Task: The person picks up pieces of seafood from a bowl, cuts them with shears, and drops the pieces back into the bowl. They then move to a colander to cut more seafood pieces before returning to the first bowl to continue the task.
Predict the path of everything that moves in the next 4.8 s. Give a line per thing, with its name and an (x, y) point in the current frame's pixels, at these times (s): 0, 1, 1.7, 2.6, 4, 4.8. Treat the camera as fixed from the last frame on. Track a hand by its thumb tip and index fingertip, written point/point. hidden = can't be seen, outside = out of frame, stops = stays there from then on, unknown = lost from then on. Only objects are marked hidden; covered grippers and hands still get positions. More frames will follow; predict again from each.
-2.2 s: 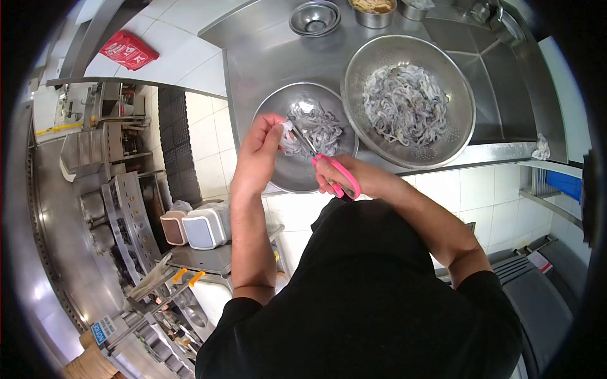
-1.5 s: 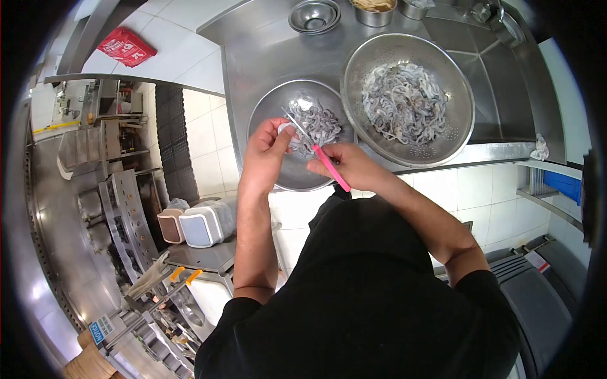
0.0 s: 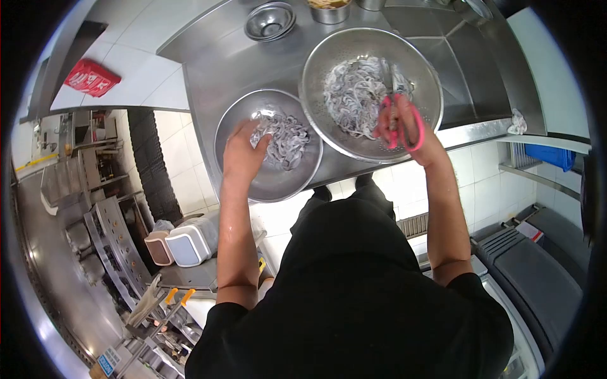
pink-handled kitchen shears: (396, 104) (467, 132) (438, 143) (323, 125) (301, 145) (295, 159)
raw seafood piece: hidden hidden (384, 77) (280, 100) (250, 136) (250, 129)
left hand: (266, 134)/(259, 122) (404, 103)/(406, 93) (389, 84)/(384, 76) (272, 108)/(268, 97) (250, 146)/(243, 126) (253, 135)/(250, 131)
right hand: (404, 94)/(386, 128) (476, 127)/(454, 145) (444, 139)/(424, 164) (332, 121)/(314, 152) (294, 137)/(307, 165) (287, 174)/(304, 181)

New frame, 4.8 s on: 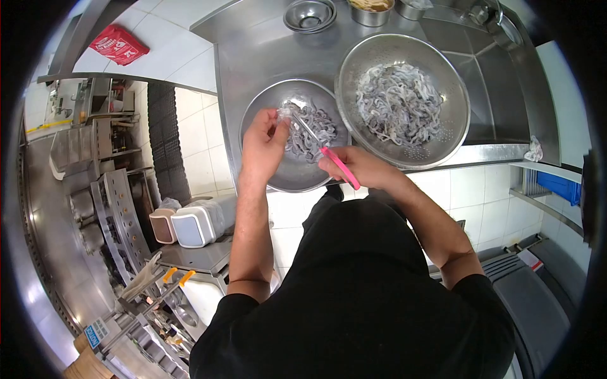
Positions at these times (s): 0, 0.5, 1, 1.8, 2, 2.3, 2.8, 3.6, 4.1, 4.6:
raw seafood piece: (285, 115) (287, 114) (292, 118) (296, 125) (296, 127) (294, 130) (295, 140) (301, 148) (300, 147) hidden
left hand: (287, 121)/(284, 117) (286, 118)/(286, 122) (294, 125)/(295, 131) (300, 132)/(299, 146) (300, 134)/(300, 148) (296, 135)/(295, 148) (298, 144)/(295, 149) (299, 153)/(294, 157) (298, 153)/(292, 157) (290, 147)/(286, 137)
right hand: (318, 164)/(331, 174) (317, 174)/(332, 180) (313, 166)/(329, 173) (312, 168)/(333, 166) (313, 172)/(338, 170) (315, 173)/(334, 169) (310, 173)/(334, 170) (313, 176)/(328, 173) (314, 177)/(332, 177) (322, 154)/(337, 177)

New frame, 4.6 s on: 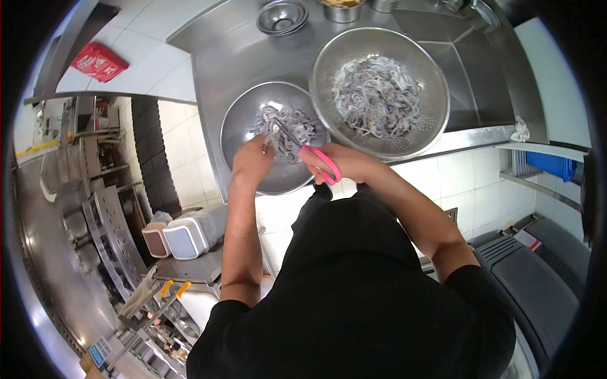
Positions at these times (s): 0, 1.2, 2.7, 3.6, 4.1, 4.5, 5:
pink-handled kitchen shears: (306, 153) (474, 146) (472, 129) (472, 122) (478, 139) (480, 131) (477, 123)
raw seafood piece: hidden hidden hidden hidden hidden (392, 77) (294, 103)
left hand: (269, 150)/(265, 140) (395, 119)/(396, 114) (389, 104)/(384, 98) (341, 95)/(332, 82) (401, 84)/(403, 79) (394, 82)/(387, 78) (299, 106)/(290, 95)
right hand: (299, 152)/(317, 175) (480, 138)/(465, 161) (476, 124)/(462, 148) (475, 117)/(463, 143) (481, 133)/(468, 159) (484, 127)/(468, 149) (480, 119)/(466, 142)

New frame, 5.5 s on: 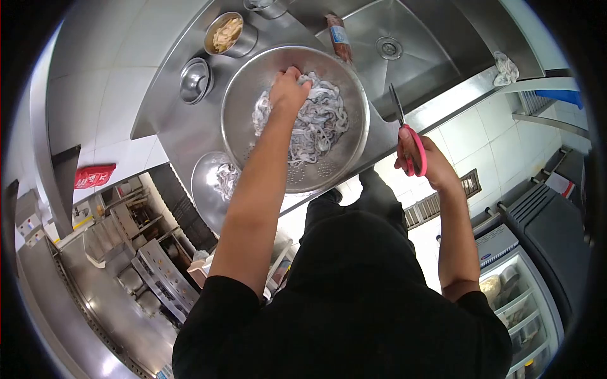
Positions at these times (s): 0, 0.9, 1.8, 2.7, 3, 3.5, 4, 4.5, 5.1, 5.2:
pink-handled kitchen shears: (405, 131) (381, 134) (396, 170) (347, 160) (371, 160) (387, 150) (366, 153) (360, 161) (283, 182) (272, 186)
raw seafood piece: (303, 79) (229, 151) hidden hidden hidden hidden hidden hidden hidden hidden
raw seafood piece: hidden hidden hidden hidden hidden hidden hidden (268, 120) (238, 127) (234, 130)
left hand: (309, 83)/(295, 75) (224, 155)/(221, 149) (307, 100)/(308, 93) (246, 160)/(242, 151) (309, 113)/(308, 105) (281, 120)/(279, 116) (261, 131)/(260, 120) (262, 129)/(258, 120) (239, 134)/(234, 124) (235, 137)/(229, 128)
right hand: (401, 128)/(402, 158) (376, 132)/(380, 162) (392, 168)/(388, 194) (336, 159)/(347, 185) (362, 160)/(367, 186) (380, 147)/(379, 176) (357, 151)/(362, 179) (349, 161)/(357, 188) (280, 181)/(286, 206) (271, 180)/(273, 206)

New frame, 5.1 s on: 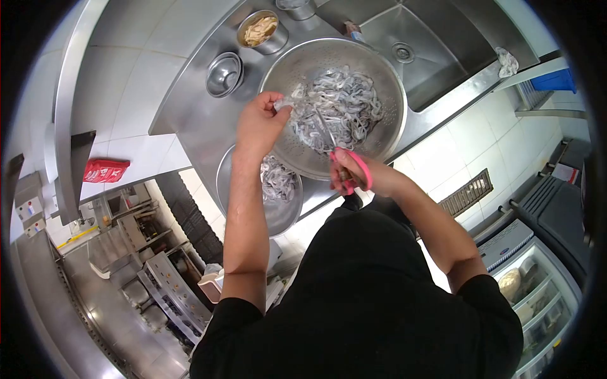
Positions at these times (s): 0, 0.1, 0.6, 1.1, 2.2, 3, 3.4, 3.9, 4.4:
pink-handled kitchen shears: (338, 153) (325, 158) (289, 157) (261, 196) (263, 188) (273, 212) (272, 212) (278, 210) (274, 215)
raw seafood piece: (287, 102) (284, 104) (258, 146) (240, 180) (238, 189) (236, 199) (236, 195) (238, 192) (231, 192)
left hand: (289, 108)/(282, 100) (286, 110)/(278, 103) (258, 153)/(250, 152) (245, 185)/(236, 174) (247, 199)/(229, 179) (245, 203)/(222, 174) (244, 203)/(229, 178) (235, 197)/(235, 191) (231, 198)/(226, 188)
right hand: (338, 149)/(337, 182) (327, 150)/(322, 183) (290, 153)/(292, 181) (260, 200)/(267, 213) (255, 183)/(276, 203) (268, 225)/(296, 227) (270, 226)/(292, 230) (275, 221)/(294, 227) (268, 227)/(297, 232)

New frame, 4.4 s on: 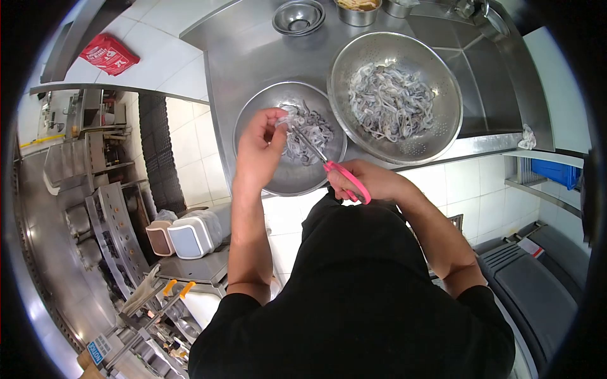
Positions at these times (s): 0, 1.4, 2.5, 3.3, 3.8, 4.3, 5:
raw seafood piece: (287, 121) (297, 123) (296, 131) (303, 137) (307, 146) (313, 150) (308, 152)
left hand: (284, 128)/(283, 115) (294, 131)/(288, 119) (291, 138)/(289, 125) (301, 141)/(312, 131) (301, 144)/(305, 146) (316, 153)/(314, 152) (305, 150)/(304, 151)
right hand: (326, 175)/(344, 194) (322, 187)/(348, 171) (329, 196)/(345, 173) (328, 195)/(348, 171) (333, 193)/(358, 173) (330, 192)/(346, 161) (323, 184)/(349, 170)

